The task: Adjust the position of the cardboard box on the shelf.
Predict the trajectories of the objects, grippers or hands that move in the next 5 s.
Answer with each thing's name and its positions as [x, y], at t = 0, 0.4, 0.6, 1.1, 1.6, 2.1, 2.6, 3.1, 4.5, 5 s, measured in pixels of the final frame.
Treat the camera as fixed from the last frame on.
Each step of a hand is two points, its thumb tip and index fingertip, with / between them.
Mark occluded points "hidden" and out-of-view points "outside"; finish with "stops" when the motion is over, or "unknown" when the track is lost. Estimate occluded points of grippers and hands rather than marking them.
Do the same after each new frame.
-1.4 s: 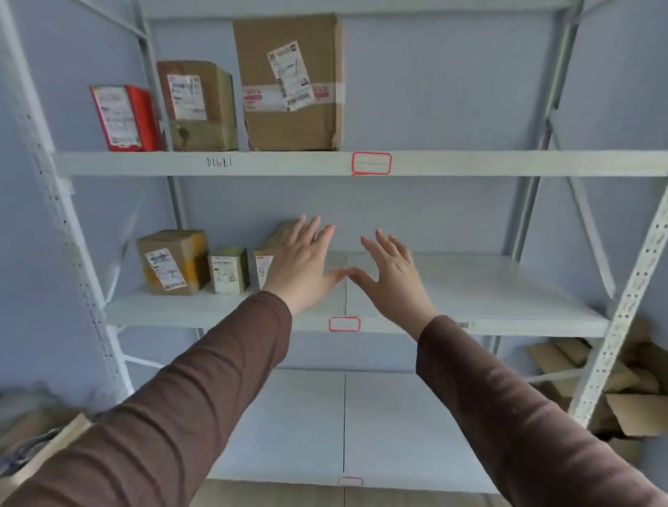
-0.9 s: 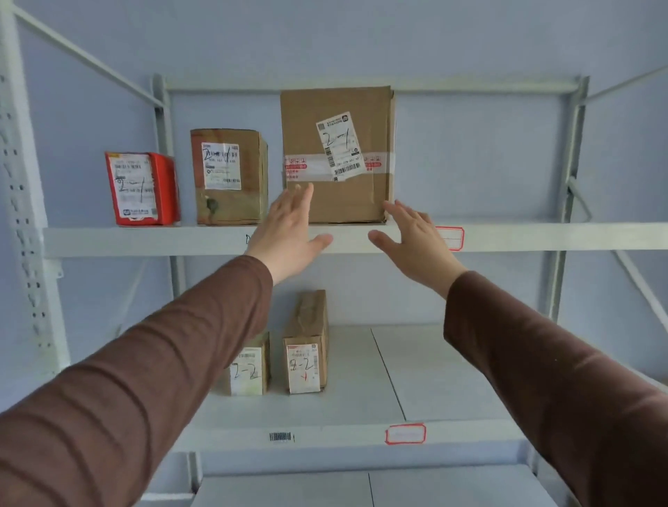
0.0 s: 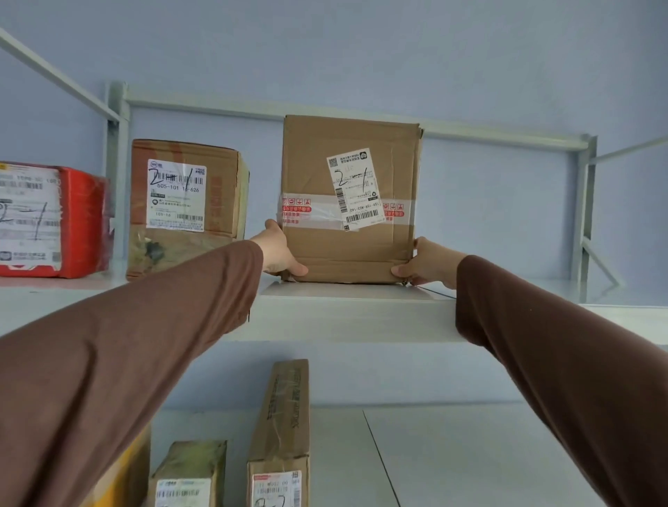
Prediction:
medium cardboard box with dark stain: [187, 210] [187, 210] [187, 210] [187, 210] [209, 215] [223, 220] [227, 217] [227, 217] [227, 217] hidden
red box with white label: [44, 221] [44, 221] [44, 221] [44, 221] [44, 221] [44, 221] [44, 221] [60, 222] outside hidden
cardboard box with yellow tape: [120, 476] [120, 476] [120, 476] [120, 476] [120, 476] [120, 476] [120, 476] [120, 476] [120, 476] [92, 473]
left hand: [308, 269]/[266, 221] [313, 268]/[275, 233] [317, 254]/[272, 222] [157, 258]/[137, 170] [164, 250]/[151, 222] [177, 256]/[166, 237] [21, 242]/[11, 163] [28, 262]/[43, 225] outside outside/[24, 496]
right hand: [391, 275]/[405, 256] [390, 275]/[406, 255] [379, 254]/[405, 224] [202, 234]/[259, 196] [219, 256]/[240, 241] [236, 260]/[248, 255] [94, 233]/[150, 193] [58, 252]/[90, 241] outside/[33, 449] outside/[116, 493]

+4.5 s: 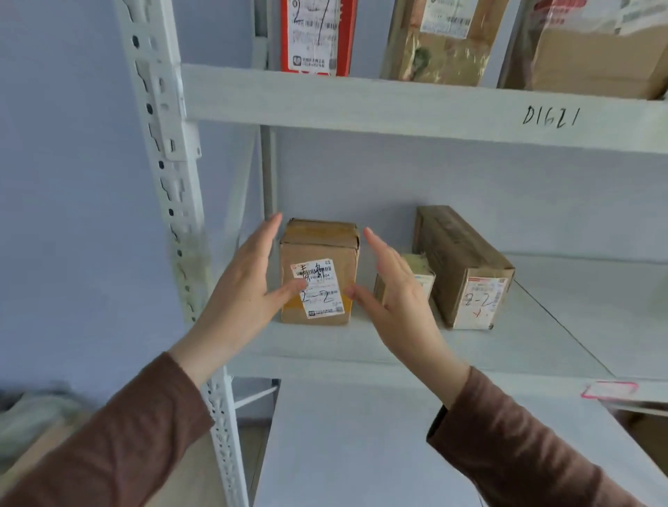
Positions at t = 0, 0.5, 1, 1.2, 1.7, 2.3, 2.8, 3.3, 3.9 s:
cardboard box with yellow tape: [318, 272] [316, 271] [311, 255] stops
small box with yellow-green tape: [411, 280] [411, 280] [411, 280] [411, 280] [411, 280] [394, 273] stops
left hand: [306, 281]/[277, 211] [307, 313]/[289, 278] [302, 292]/[286, 266] [301, 295]/[271, 262] [388, 324]/[368, 288] [384, 301]/[375, 274] [400, 317]/[374, 277] [467, 321]/[447, 284] [463, 311]/[446, 279]
right hand: [346, 286]/[366, 231] [333, 309]/[348, 283] [331, 287]/[341, 266] [331, 297]/[348, 268] [419, 323]/[439, 300] [404, 291]/[408, 278] [421, 311]/[429, 289] [491, 312]/[503, 298] [486, 301]/[487, 295]

